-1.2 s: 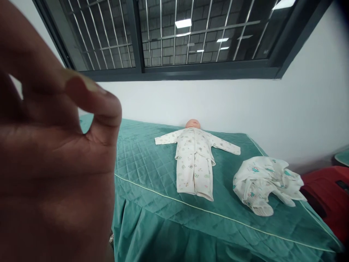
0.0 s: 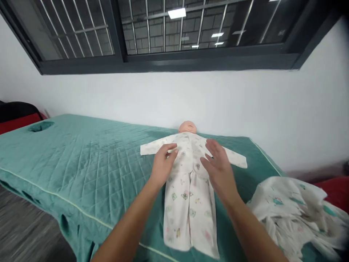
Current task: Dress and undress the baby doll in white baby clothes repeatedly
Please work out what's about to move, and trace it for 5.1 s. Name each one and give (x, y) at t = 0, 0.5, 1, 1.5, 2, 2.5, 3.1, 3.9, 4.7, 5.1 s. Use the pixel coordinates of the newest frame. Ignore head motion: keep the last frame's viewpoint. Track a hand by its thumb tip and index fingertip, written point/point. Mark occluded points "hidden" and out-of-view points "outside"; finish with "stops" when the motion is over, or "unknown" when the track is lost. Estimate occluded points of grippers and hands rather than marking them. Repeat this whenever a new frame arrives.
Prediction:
left hand: (177, 148)/(178, 145) (187, 135)/(190, 133) (188, 135)/(192, 132) (189, 136)/(193, 137) (190, 138)/(193, 139) (191, 141)/(193, 141) (194, 137)/(192, 144) (190, 153)/(192, 152) (190, 155)/(190, 154) (191, 152)/(194, 152)
right hand: (201, 154)/(210, 138) (192, 138)/(191, 135) (191, 139)/(189, 135) (193, 139)/(194, 134) (193, 140)/(194, 134) stops

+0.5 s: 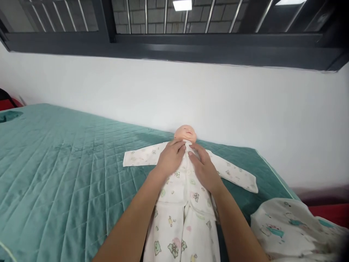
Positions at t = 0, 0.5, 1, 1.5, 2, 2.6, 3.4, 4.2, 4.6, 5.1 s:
left hand: (185, 146)/(189, 142) (185, 146)/(191, 142) (187, 149)/(192, 150) (188, 153)/(193, 154) (189, 155)/(192, 156) (193, 152)/(190, 161) (187, 176)/(190, 173) (187, 177)/(187, 176) (188, 174)/(192, 173) (191, 175)/(193, 171)

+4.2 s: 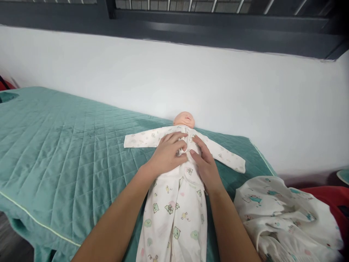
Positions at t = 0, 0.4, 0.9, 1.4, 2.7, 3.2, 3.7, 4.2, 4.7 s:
white printed baby shirt: (187, 154) (187, 154) (186, 154) (184, 155) (181, 146) stops
left hand: (184, 154)/(184, 154) (185, 152)/(189, 152) (188, 153)/(190, 150) (186, 147)/(180, 148) (159, 135)/(161, 129) (148, 132)/(151, 128) stops
right hand: (191, 150)/(192, 139) (191, 149)/(190, 141) (191, 149)/(191, 145) (194, 147)/(195, 149) (206, 152)/(202, 143) (207, 154)/(208, 143) (203, 145)/(202, 134) (220, 145)/(212, 137) (204, 147)/(205, 141)

